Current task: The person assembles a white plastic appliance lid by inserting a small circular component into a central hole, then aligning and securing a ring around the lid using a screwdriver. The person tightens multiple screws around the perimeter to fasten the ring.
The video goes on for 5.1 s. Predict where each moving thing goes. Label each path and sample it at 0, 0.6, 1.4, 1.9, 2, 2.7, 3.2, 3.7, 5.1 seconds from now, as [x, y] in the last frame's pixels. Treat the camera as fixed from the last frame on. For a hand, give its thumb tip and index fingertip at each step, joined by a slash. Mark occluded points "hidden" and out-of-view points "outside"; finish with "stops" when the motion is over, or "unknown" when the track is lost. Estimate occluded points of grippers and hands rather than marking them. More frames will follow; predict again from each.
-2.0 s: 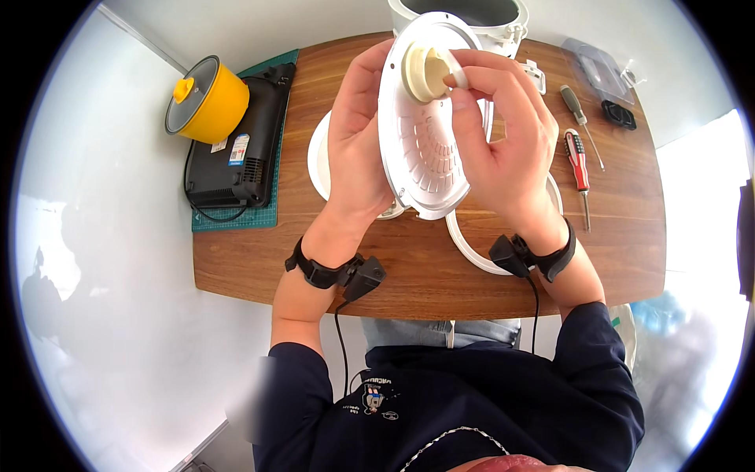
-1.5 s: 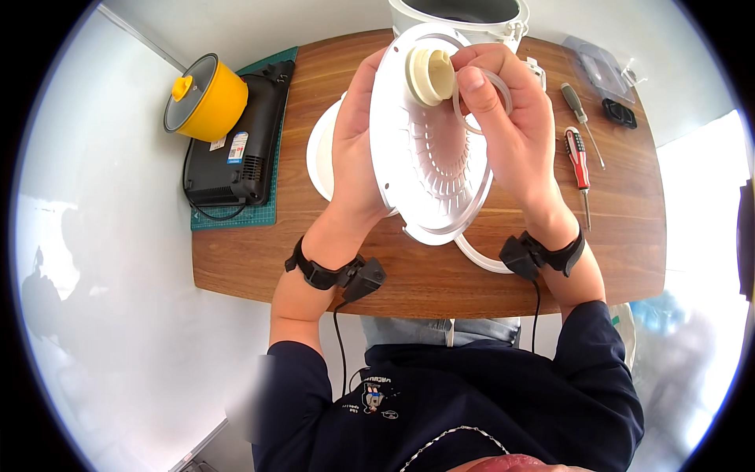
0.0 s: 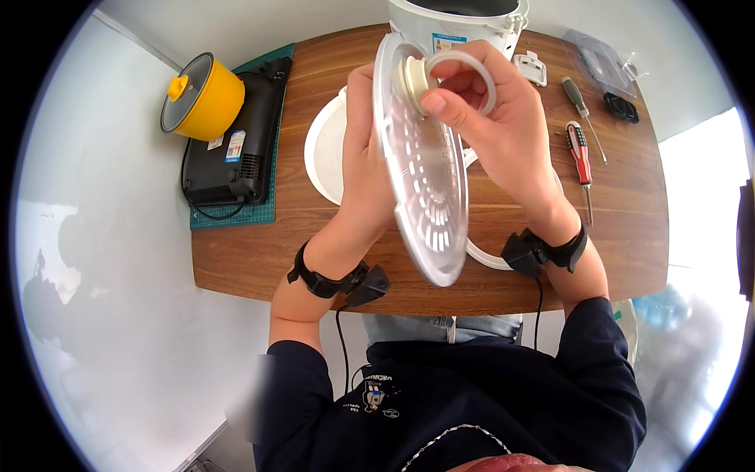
round embossed metal plate: [421, 159] [421, 156] [449, 129] [447, 139] [448, 139] [441, 122] [420, 100] [418, 94] [292, 98]
cream plastic steam valve: [416, 84] [419, 87] [427, 76] [430, 82] [428, 77] [435, 69] [463, 49] [462, 48] [424, 89]
small translucent gasket ring: [460, 84] [459, 103] [475, 83] [472, 84] [467, 88] [466, 87] [493, 69] [487, 67] [458, 80]
left hand: [423, 97]/[410, 70] [443, 108]/[414, 63] [455, 166]/[413, 23] [418, 111]/[406, 31] [414, 106]/[405, 29] [426, 123]/[406, 41] [395, 99]/[362, 29] [389, 86]/[360, 26] [327, 113]/[366, 36]
right hand: [420, 101]/[432, 76] [417, 113]/[420, 101] [443, 90]/[436, 91] [439, 90]/[435, 87] [435, 95]/[437, 84] [443, 92]/[451, 75] [468, 67]/[475, 55] [467, 66]/[472, 53] [443, 73]/[428, 88]

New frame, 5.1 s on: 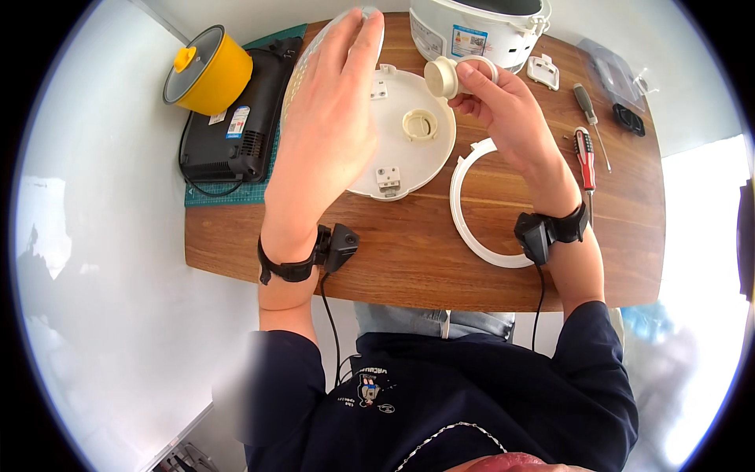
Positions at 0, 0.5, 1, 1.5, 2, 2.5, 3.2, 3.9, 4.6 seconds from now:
round embossed metal plate: [309, 71] [324, 72] [372, 115] [375, 123] [374, 120] [383, 135] [378, 139] [379, 145] [379, 145]
cream plastic steam valve: [442, 78] [434, 85] [479, 51] [467, 60] [459, 65] [450, 73] [435, 88] [413, 113] [415, 117]
small translucent gasket ring: [477, 73] [468, 81] [510, 62] [493, 72] [485, 74] [479, 75] [454, 98] [440, 109] [431, 118]
left hand: [342, 91]/[393, 17] [376, 94]/[407, 26] [414, 143]/[455, 94] [421, 160]/[449, 118] [426, 161]/[442, 123] [403, 148]/[413, 134] [409, 147]/[409, 132] [410, 135]/[409, 98] [412, 136]/[419, 96]
right hand: [463, 65]/[445, 77] [460, 69]/[437, 78] [507, 49]/[488, 47] [490, 55]/[471, 56] [483, 58]/[461, 58] [472, 63]/[454, 67] [456, 84]/[431, 67] [427, 129]/[413, 89] [428, 141]/[412, 92]

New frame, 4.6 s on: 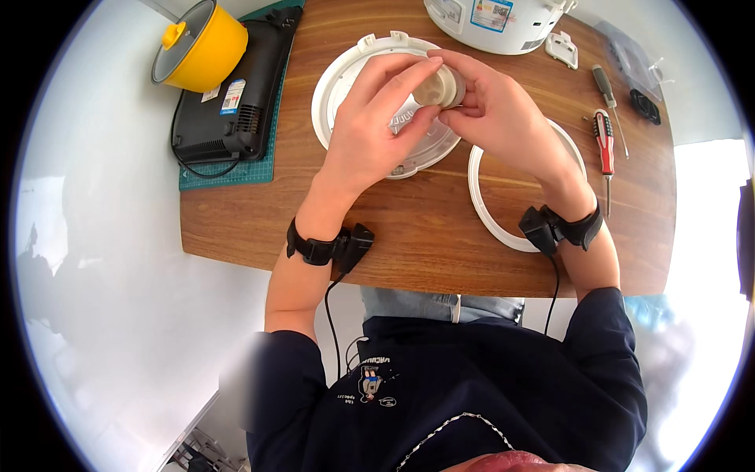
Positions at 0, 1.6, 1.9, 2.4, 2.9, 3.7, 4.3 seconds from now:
round embossed metal plate: [396, 116] [396, 116] [395, 111] [396, 110] [395, 107] [381, 92] [385, 93]
cream plastic steam valve: [435, 86] [428, 82] [466, 49] [472, 50] [474, 48] [449, 91] [450, 91]
small translucent gasket ring: [453, 87] [425, 89] [467, 56] [470, 57] [472, 55] hidden hidden
left hand: [431, 107]/[442, 62] [429, 103]/[410, 66] [434, 122]/[439, 108] [438, 116]/[428, 108] [429, 104]/[424, 101] [383, 73]/[377, 77] [387, 76]/[380, 81]
right hand: [448, 113]/[430, 59] [438, 105]/[440, 77] [468, 72]/[476, 46] [471, 70]/[480, 42] [472, 68]/[482, 41] [440, 103]/[441, 83] [440, 100]/[438, 83]

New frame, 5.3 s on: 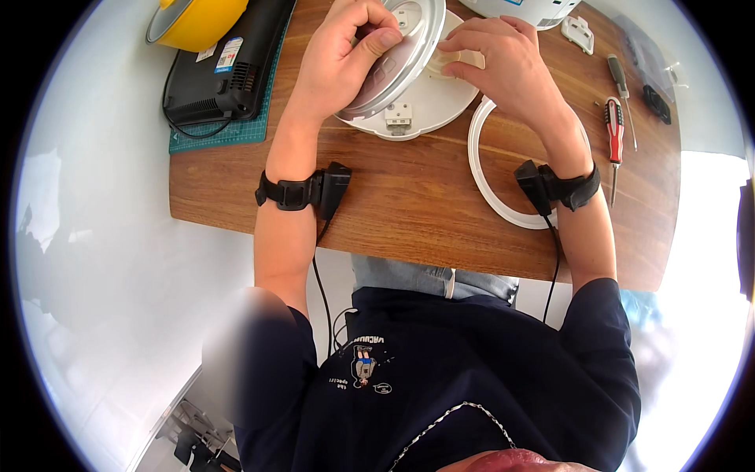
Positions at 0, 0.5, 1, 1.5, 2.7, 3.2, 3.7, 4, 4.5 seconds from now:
round embossed metal plate: [398, 55] [400, 59] [403, 61] [393, 62] [400, 63] [399, 66] [394, 67] [393, 71] [399, 72]
right hand: [453, 63]/[449, 45] [443, 69]/[449, 40] [438, 69]/[458, 39] [453, 61]/[442, 36] [442, 62]/[445, 39] [461, 60]/[448, 46] [452, 58]/[439, 33] [451, 57]/[448, 33] [464, 60]/[450, 36]

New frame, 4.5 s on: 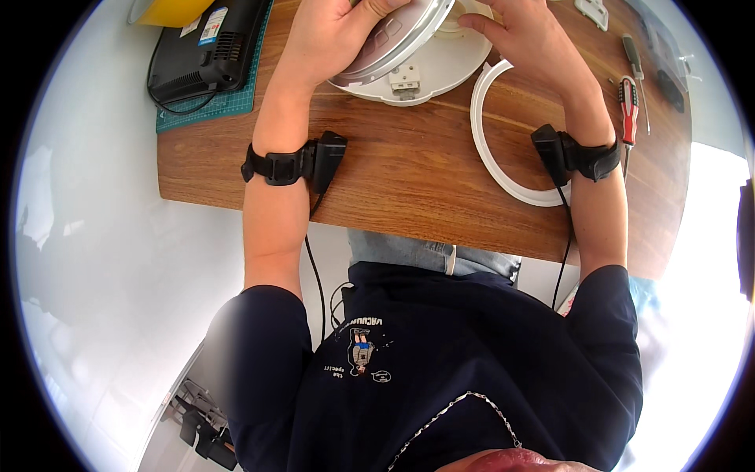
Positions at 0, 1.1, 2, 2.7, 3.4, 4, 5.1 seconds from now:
cream plastic steam valve: [470, 11] [472, 16] [467, 25] [438, 15] stops
white plastic cooker lid: [420, 52] [420, 52] [420, 52] [420, 52] [420, 52] [389, 36] [386, 32]
left hand: outside outside outside [431, 29]/[415, 19] [438, 36]/[439, 3] [439, 55]/outside [345, 15]/[328, 0]
right hand: [472, 21]/outside [467, 24]/outside [457, 35]/[454, 21] outside outside [460, 5]/outside [454, 4]/outside

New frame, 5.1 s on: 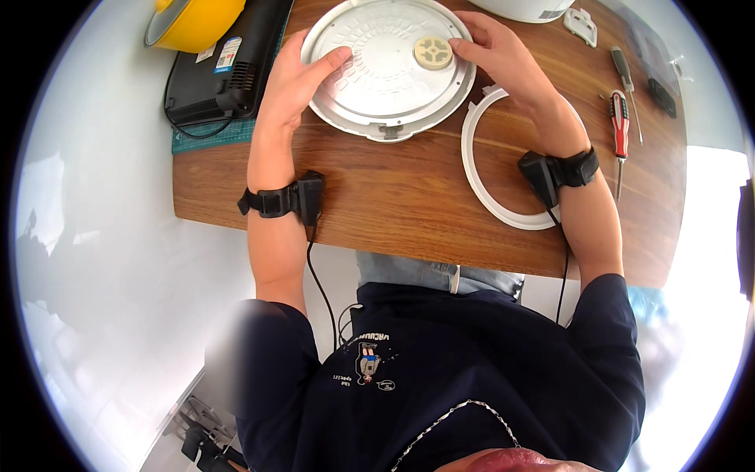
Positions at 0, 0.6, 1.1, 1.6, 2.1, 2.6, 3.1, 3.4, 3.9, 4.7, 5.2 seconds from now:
round embossed metal plate: [388, 63] [392, 40] [393, 37] [395, 40] [398, 36] [397, 34] [402, 44] [396, 40] [402, 49] [394, 23] [343, 39]
cream plastic steam valve: [433, 53] [444, 40] [447, 38] [447, 37] [450, 35] [452, 34] [450, 29] [441, 20] [446, 31] [456, 6] [418, 12]
white plastic cooker lid: [388, 70] [390, 42] [392, 38] [394, 41] [398, 38] [397, 36] [401, 42] [397, 39] [403, 49] [399, 77] [399, 77]
left hand: [350, 50]/[335, 34] [354, 38]/[318, 12] [357, 37]/[317, 9] [359, 40]/[322, 10] [371, 52]/outside [371, 50]/outside [352, 37]/[339, 12] [333, 25]/[343, 17] [313, 25]/[354, 26] [313, 31]/[298, 9] [395, 60]/[391, 23]
right hand: [449, 37]/[447, 18] [461, 26]/[455, 15] [464, 24]/[459, 9] [466, 23]/[459, 11] [471, 23]/[466, 8] [472, 22]/[467, 6] [474, 19]/[467, 7] [462, 22]/outside [453, 45]/[449, 19] [460, 21]/[457, 7] [428, 49]/[427, 23]

